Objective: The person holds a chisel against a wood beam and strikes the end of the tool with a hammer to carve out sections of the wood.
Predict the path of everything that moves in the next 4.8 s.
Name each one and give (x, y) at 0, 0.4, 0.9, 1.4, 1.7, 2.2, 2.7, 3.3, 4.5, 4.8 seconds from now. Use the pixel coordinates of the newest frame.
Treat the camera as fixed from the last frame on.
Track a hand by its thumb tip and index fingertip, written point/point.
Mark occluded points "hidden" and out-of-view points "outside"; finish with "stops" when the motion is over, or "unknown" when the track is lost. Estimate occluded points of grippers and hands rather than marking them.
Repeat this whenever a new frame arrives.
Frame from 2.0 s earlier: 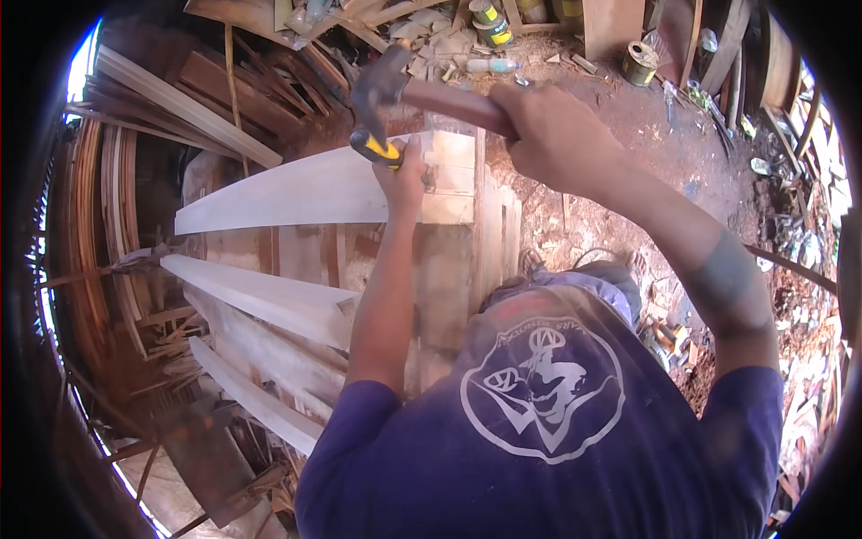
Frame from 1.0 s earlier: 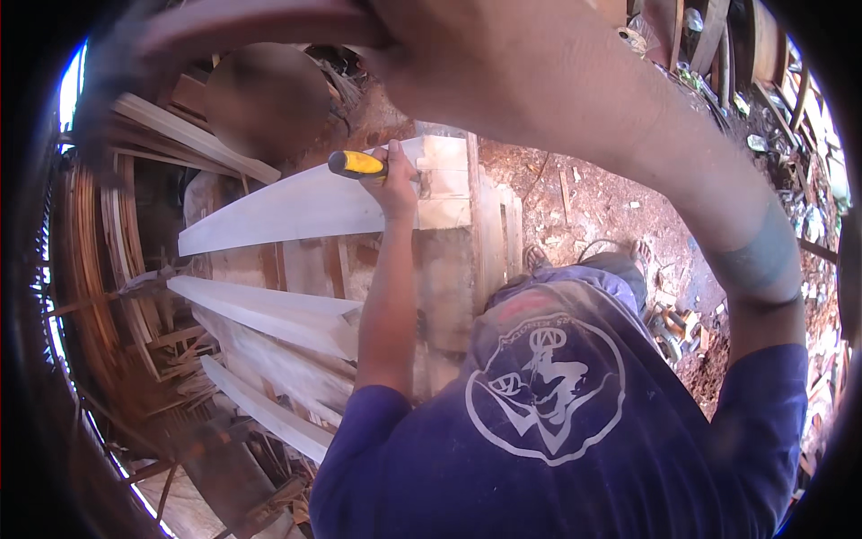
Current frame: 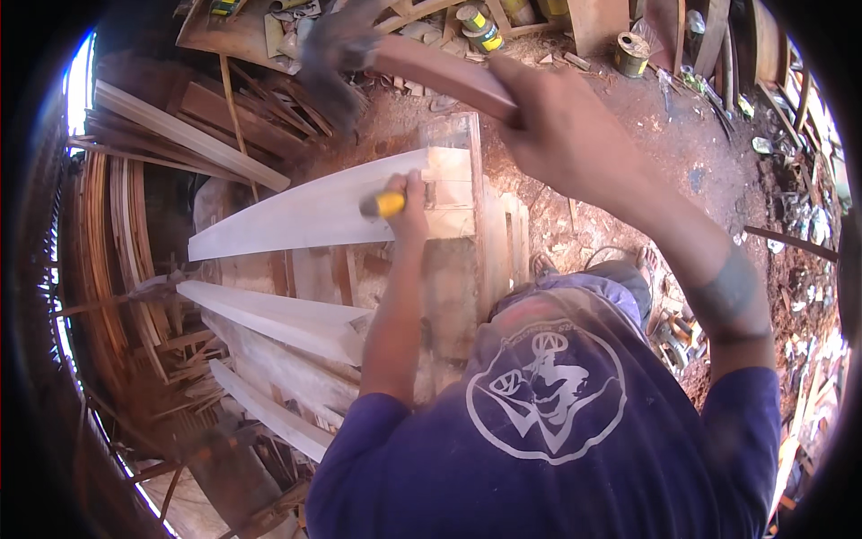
yellow and black chisel: (396, 202) (379, 195) (384, 197) (343, 205) (383, 190) (404, 236) (348, 181) (388, 168) (401, 246) (375, 182)
claw hammer with wooden handle: (442, 73) (501, 92) (370, 120) (228, 178) (328, 143) (504, 131) (582, 140) (497, 129) (512, 100) (535, 103)
left hand: (410, 173)/(410, 195) (395, 166)/(398, 191) (400, 169)/(402, 191) (395, 178)/(405, 182) (402, 166)/(407, 178) (417, 196)/(420, 203) (351, 158)/(359, 179) (401, 148)/(402, 176) (417, 197)/(418, 219) (395, 164)/(396, 191)
right hand: (506, 119)/(494, 93) (547, 135)/(547, 120) (464, 139)/(451, 113) (392, 157)/(378, 128) (419, 150)/(412, 124) (547, 167)/(537, 147) (589, 178)/(600, 167) (528, 161)/(535, 144) (543, 141)/(540, 122) (557, 140)/(559, 126)

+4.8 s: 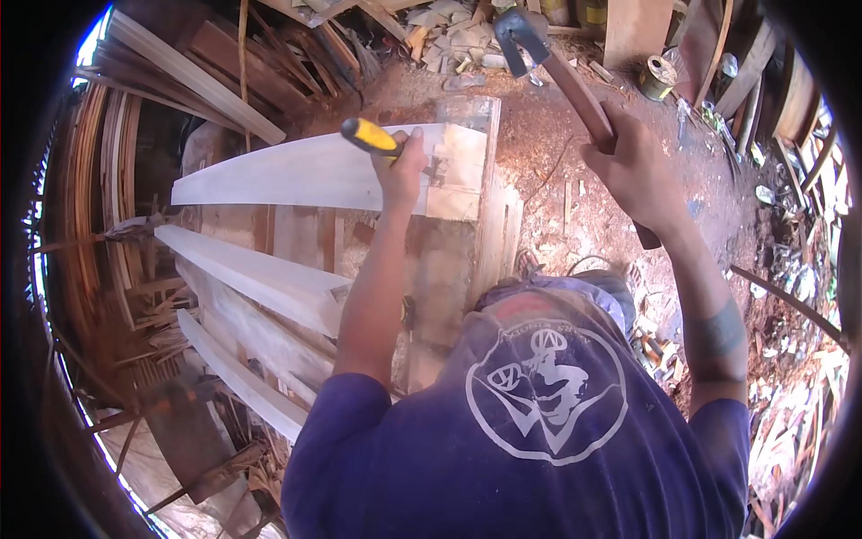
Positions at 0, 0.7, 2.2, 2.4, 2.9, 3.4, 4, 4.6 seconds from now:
yellow and black chisel: (389, 147) (394, 144) (403, 143) (403, 143) (400, 149) (399, 147) (417, 116) (486, 149)
claw hammer with wooden handle: (583, 105) (426, 108) (642, 81) (416, 78) (453, 122) (461, 113) (643, 178) (670, 229)
left hand: (415, 133)/(409, 161) (423, 133)/(414, 159) (431, 125)/(425, 156) (434, 129)/(428, 155) (426, 134)/(422, 161) (425, 133)/(415, 163) (448, 112)/(433, 132) (497, 144)/(489, 149)
right hand: (597, 147)/(601, 133) (488, 110)/(474, 86) outside (485, 84)/(480, 52) (511, 97)/(493, 79) (532, 136)/(524, 115) (633, 218)/(642, 214) (649, 248)/(656, 257)

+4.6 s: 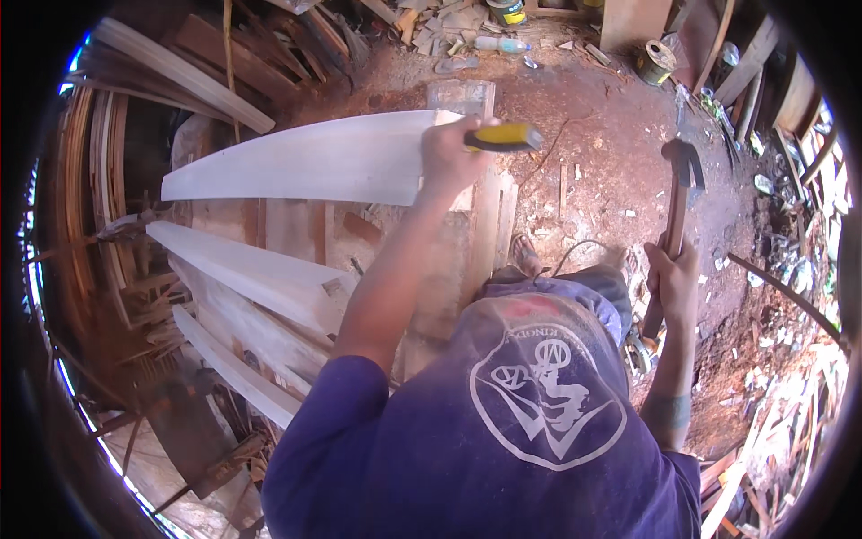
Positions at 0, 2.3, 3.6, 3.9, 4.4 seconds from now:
yellow and black chisel: (482, 137) (516, 156) (502, 169) (533, 189) (520, 166)
claw hammer with wooden handle: (675, 226) (616, 212) (694, 269) (681, 266) (680, 256)
left hand: (495, 133)/(486, 137) (521, 159)/(522, 142) (497, 171)/(502, 161) (538, 192)/(541, 185) (528, 165)/(519, 159)
right hand: (652, 244)/(659, 254) (608, 237)/(610, 237) (674, 272)/(676, 276) (659, 271)/(662, 280) (657, 262)/(662, 269)

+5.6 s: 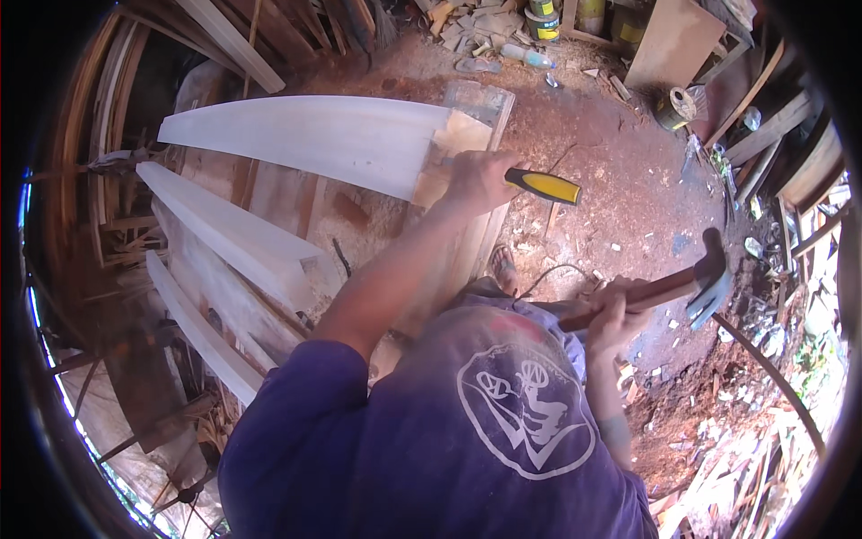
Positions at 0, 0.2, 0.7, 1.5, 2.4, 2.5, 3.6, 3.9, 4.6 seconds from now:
claw hammer with wooden handle: (656, 292) (580, 241) (650, 271) (731, 328) (660, 305) (638, 295) (655, 280) (662, 287) (627, 281)
left hand: (517, 182)/(513, 172) (506, 183)/(504, 174) (503, 169)/(497, 166) (512, 191)/(517, 177) (503, 190)/(504, 177) (505, 187)/(507, 174) (518, 192)/(519, 181) (515, 196)/(518, 182) (510, 198)/(516, 185)
right hand: (604, 283)/(607, 287) (571, 271)/(577, 276) (622, 279)/(627, 285) (706, 305)/(700, 319) (609, 297)/(609, 299) (588, 291)/(589, 292) (626, 285)/(630, 292) (636, 288)/(638, 295) (599, 291)/(601, 296)

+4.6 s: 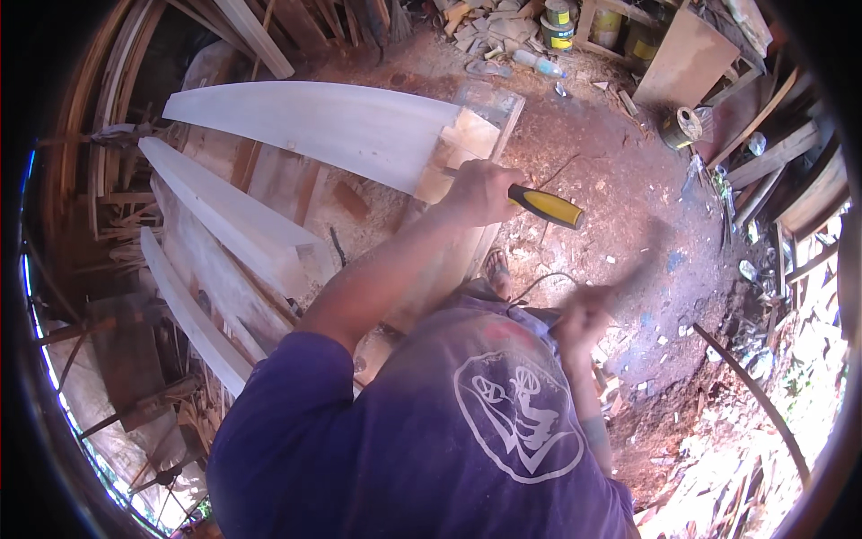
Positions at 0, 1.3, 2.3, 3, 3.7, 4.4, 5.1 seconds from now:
yellow and black chisel: (516, 193) (317, 105) (383, 124) (388, 125) (384, 128) (374, 127) (393, 139)
claw hammer with wooden handle: (622, 288) (645, 287) (649, 119) (408, 44) (570, 81) (611, 111) (507, 26)
left hand: (511, 199)/(518, 186) (329, 74)/(331, 110) (404, 98)/(406, 134) (408, 99)/(410, 134) (416, 108)/(403, 132) (400, 103)/(392, 132) (423, 117)/(406, 147)
right hand: (593, 297)/(596, 302) (619, 290)/(623, 299) outside (460, 45)/(471, 33) (577, 126)/(591, 114) (600, 141)/(617, 141) (520, 69)/(534, 44)

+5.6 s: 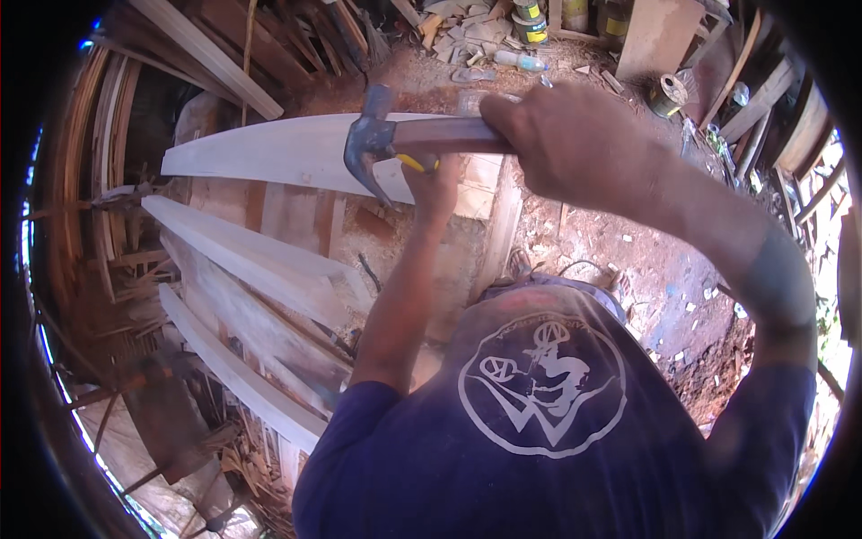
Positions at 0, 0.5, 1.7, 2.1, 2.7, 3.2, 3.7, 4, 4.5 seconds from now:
yellow and black chisel: (422, 163) (419, 161) (415, 150) (432, 149) (419, 150) (426, 153) (441, 99) (437, 134) (432, 145)
claw hammer with wooden handle: (458, 135) (493, 116) (596, 108) (516, 116) (509, 65) (559, 81) (674, 122) (635, 121) (529, 139)
left hand: (445, 135)/(439, 160) (447, 142)/(441, 160) (450, 142)/(433, 166) (460, 142)/(446, 166) (449, 143)/(435, 166) (458, 143)/(444, 166) (474, 92)/(455, 120) (465, 124)/(451, 150) (461, 131)/(448, 154)
right hand: (518, 123)/(504, 104) (569, 149)/(548, 126) (610, 155)/(620, 145) (572, 148)/(576, 120) (577, 115)/(564, 75) (606, 146)/(594, 119) (652, 152)/(661, 155) (635, 151)/(643, 146) (569, 150)/(571, 121)

